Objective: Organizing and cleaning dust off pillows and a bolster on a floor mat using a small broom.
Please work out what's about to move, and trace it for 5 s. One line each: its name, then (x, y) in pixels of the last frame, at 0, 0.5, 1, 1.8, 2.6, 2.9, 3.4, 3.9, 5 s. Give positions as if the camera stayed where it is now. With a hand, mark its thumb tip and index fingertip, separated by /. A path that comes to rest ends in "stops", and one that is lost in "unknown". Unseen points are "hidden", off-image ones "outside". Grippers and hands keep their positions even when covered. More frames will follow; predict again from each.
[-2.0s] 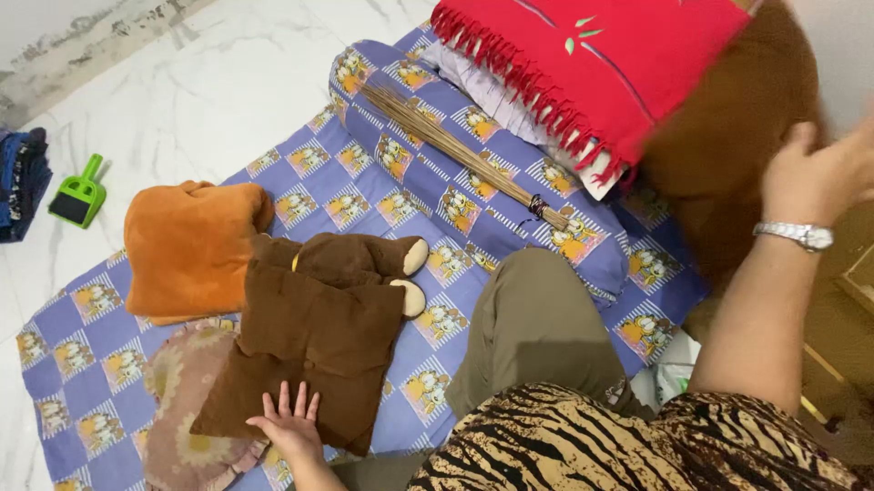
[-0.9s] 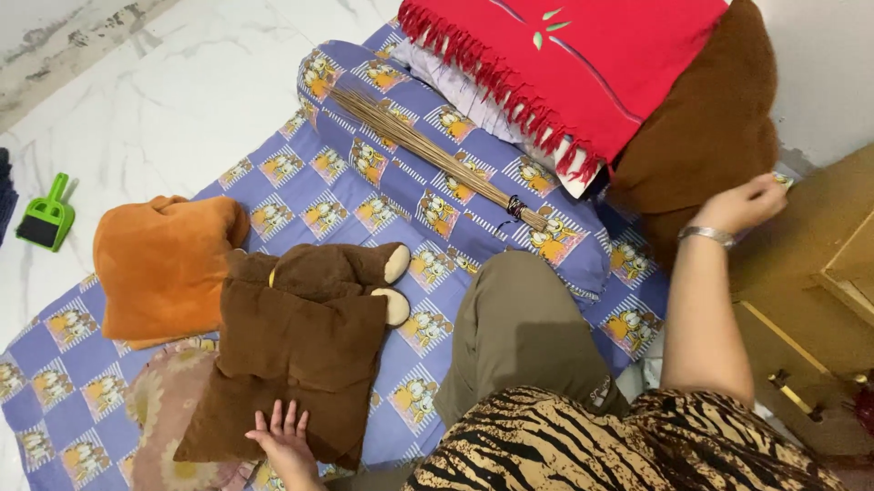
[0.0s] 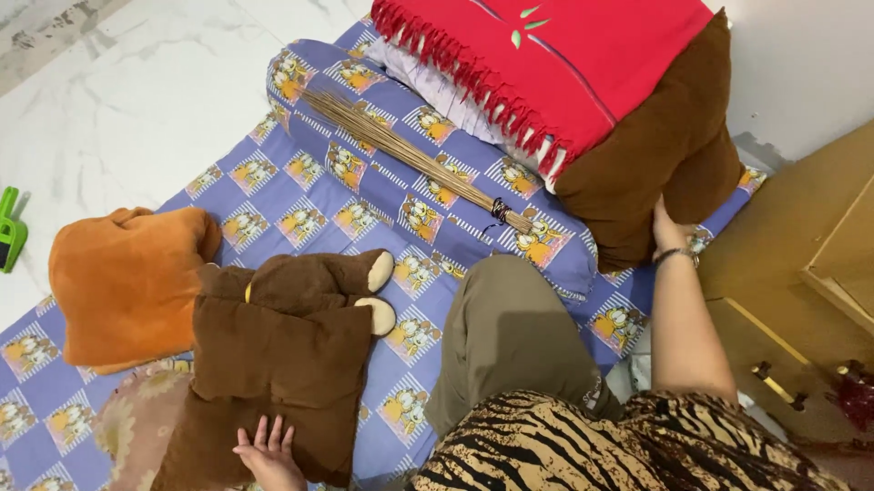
brown square cushion: (658, 153) (713, 143) (687, 140) (696, 133) (683, 152) (689, 148) (680, 178) (619, 262) hidden
brown square cushion: (270, 393) (270, 393) (270, 393) (270, 393) (270, 393) (270, 393) (270, 393) (265, 423) (328, 413)
left hand: (231, 439)/(234, 433) (223, 430)/(233, 425) (588, 201)/(566, 143) (598, 183)/(606, 148) (607, 175)/(598, 142) (607, 188)/(592, 151) (607, 253)/(619, 238) (342, 386)/(317, 371) (239, 436)/(243, 430)
right hand: (659, 194)/(705, 215) (726, 190)/(818, 173) (691, 205)/(722, 181) (655, 95)/(684, 58) (659, 102)/(693, 77) (688, 129)/(755, 115) (622, 182)/(662, 156) (600, 216)/(600, 211) (373, 305)/(377, 299)

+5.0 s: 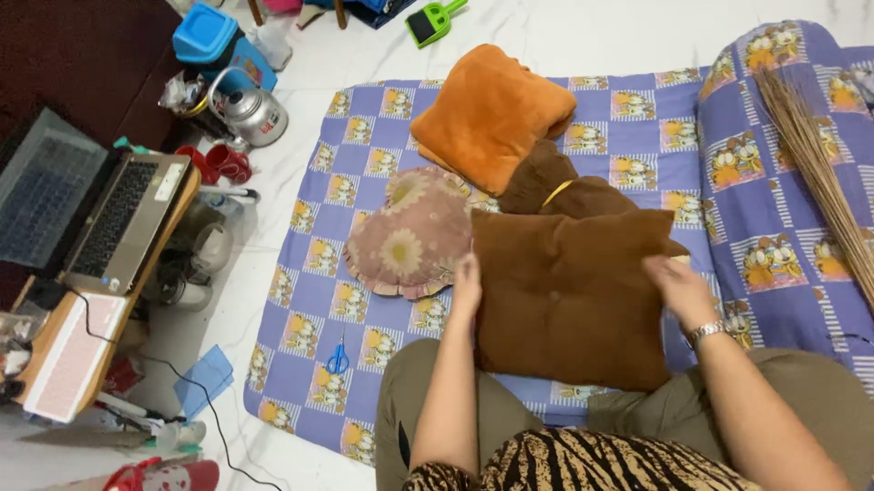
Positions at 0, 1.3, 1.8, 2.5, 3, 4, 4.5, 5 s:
brown square cushion: (571, 296) (644, 329) stops
pink floral heart pillow: (410, 235) (484, 134) (622, 201) (575, 217) (568, 218) (475, 154) (529, 256) (536, 247)
small stick broom: (819, 184) (819, 184) (872, 172) (700, 260) (672, 278) (844, 126) (603, 259) (594, 267)
left hand: (469, 254)/(462, 256) (523, 267)/(513, 264) (553, 305)/(540, 282) (500, 283)/(500, 295) (510, 290)/(501, 294) (400, 229)/(432, 196) (480, 271)/(485, 269) (486, 278)/(485, 275)
right hand: (648, 264)/(649, 264) (729, 235)/(758, 225) (856, 278)/outside (769, 304)/(751, 275) (749, 317)/(717, 291) (792, 243)/(823, 222) (674, 302)/(657, 276) (687, 319)/(676, 293)

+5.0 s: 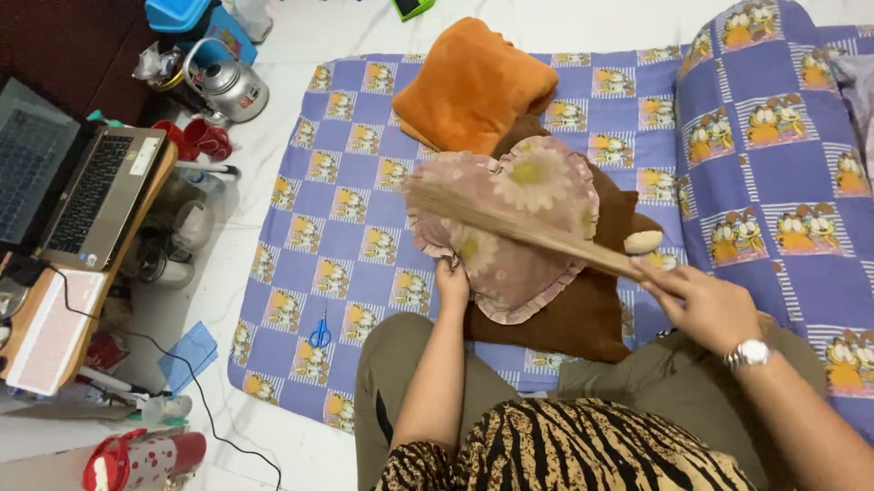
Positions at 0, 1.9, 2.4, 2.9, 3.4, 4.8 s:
pink floral heart pillow: (508, 225) (438, 201) (461, 218) (524, 237) (535, 232) (544, 246)
small stick broom: (553, 240) (836, 156) (827, 143) (834, 142) (856, 189) (856, 189)
left hand: (460, 258)/(460, 255) (418, 252)/(404, 232) (396, 244)/(425, 230) (445, 240)/(457, 238) (491, 240)/(466, 216) (485, 248)/(452, 228)
right hand: (650, 291)/(640, 266) (836, 268)/(863, 241) (836, 249)/(832, 264) (834, 243)/(857, 234) (513, 278)/(508, 247) (603, 240)/(645, 202)

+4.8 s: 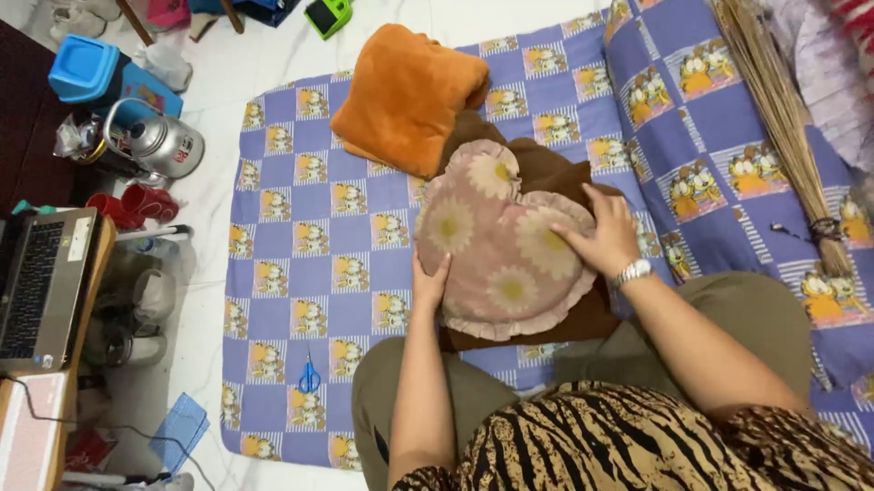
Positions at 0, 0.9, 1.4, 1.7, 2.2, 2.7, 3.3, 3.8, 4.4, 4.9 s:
pink floral heart pillow: (503, 245) (496, 243) (492, 172) (535, 187) (525, 213) (517, 192) (531, 219) (505, 208) (515, 249) (519, 245)
left hand: (450, 256)/(414, 243) (442, 246)/(401, 229) (403, 182)/(385, 166) (391, 244)/(416, 238) (460, 260)/(481, 252) (493, 270)/(449, 250) (460, 254)/(454, 247) (452, 252)/(447, 242) (467, 287)/(430, 254) (488, 268)/(434, 243)
right hand: (557, 229)/(587, 184) (549, 244)/(565, 224) (602, 223)/(598, 202) (575, 251)/(562, 248) (531, 300)/(521, 295) (530, 269)/(523, 214) (556, 289)/(562, 279) (549, 229)/(555, 214) (547, 237)/(555, 225) (558, 206)/(566, 183)

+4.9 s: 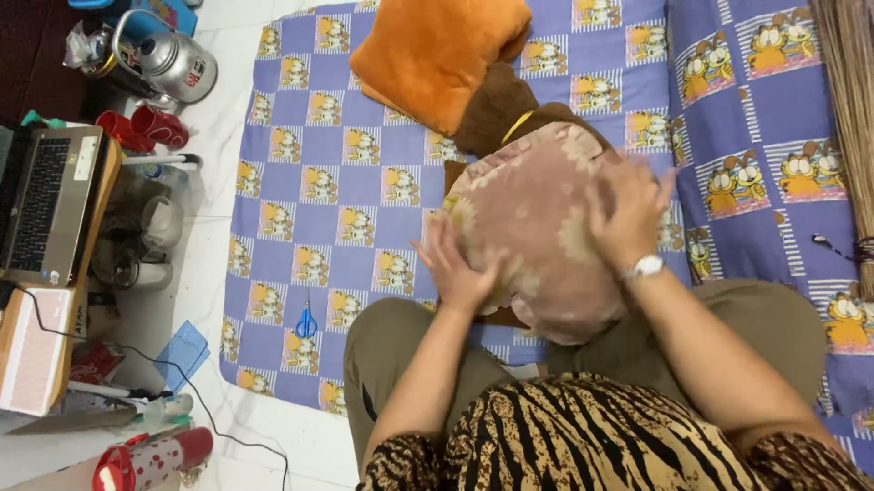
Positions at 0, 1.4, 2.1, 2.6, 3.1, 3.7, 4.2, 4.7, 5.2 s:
pink floral heart pillow: (539, 229) (543, 234) (543, 246) (570, 250) (601, 266) (561, 250) (576, 241) (584, 238) (574, 228)
left hand: (503, 250)/(449, 218) (449, 233)/(452, 227) (441, 231)/(453, 237) (483, 256)/(488, 277) (535, 265)/(526, 288) (480, 247)/(482, 245) (488, 241)/(492, 242) (487, 237)/(491, 232) (487, 221)/(486, 213)
right hand: (588, 192)/(602, 166) (612, 183)/(617, 166) (614, 182)/(611, 183) (622, 183)/(641, 141) (614, 211)/(615, 199) (627, 166)/(657, 147) (640, 154)/(655, 138) (635, 166)/(661, 137) (621, 198)/(646, 176)

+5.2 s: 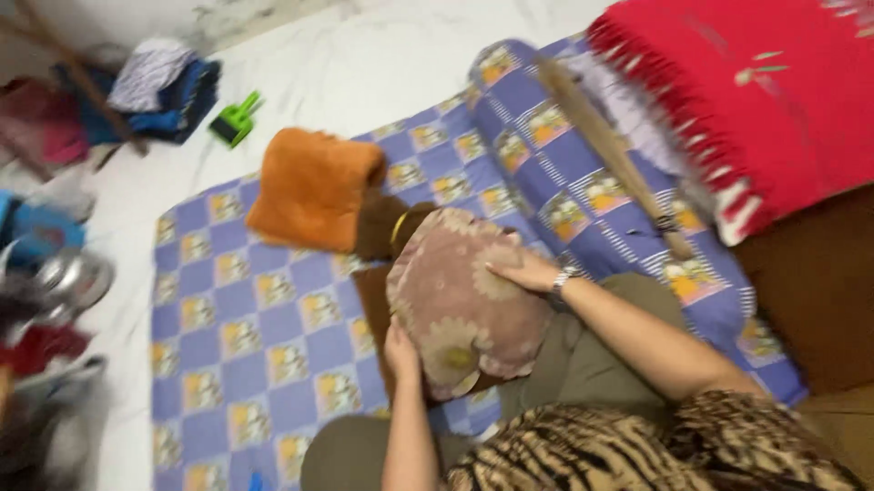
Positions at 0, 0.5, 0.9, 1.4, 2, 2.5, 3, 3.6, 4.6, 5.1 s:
pink floral heart pillow: (468, 300) (435, 242) (411, 264) (430, 262) (433, 263) (432, 264) (430, 264) (429, 272) stops
orange plush pillow: (314, 188) (314, 188) (314, 188) (314, 188) (314, 188) (314, 188) (314, 188) (314, 188) (314, 188) (326, 175)
left hand: (398, 321)/(396, 315) (347, 348)/(359, 317) (388, 325)/(361, 311) (430, 330)/(386, 304) (435, 332)/(381, 307) (436, 333)/(380, 308) (438, 329)/(361, 320) (442, 337)/(372, 327) (332, 276)/(327, 286) (305, 230)/(318, 237)
right hand: (487, 264)/(502, 243) (449, 300)/(456, 287) (461, 327)/(447, 326) (445, 336)/(434, 336) (442, 338)/(434, 338) (437, 338)/(429, 337) (433, 337)/(413, 320) (427, 313)/(403, 292) (457, 275)/(447, 233) (456, 273)/(447, 233)

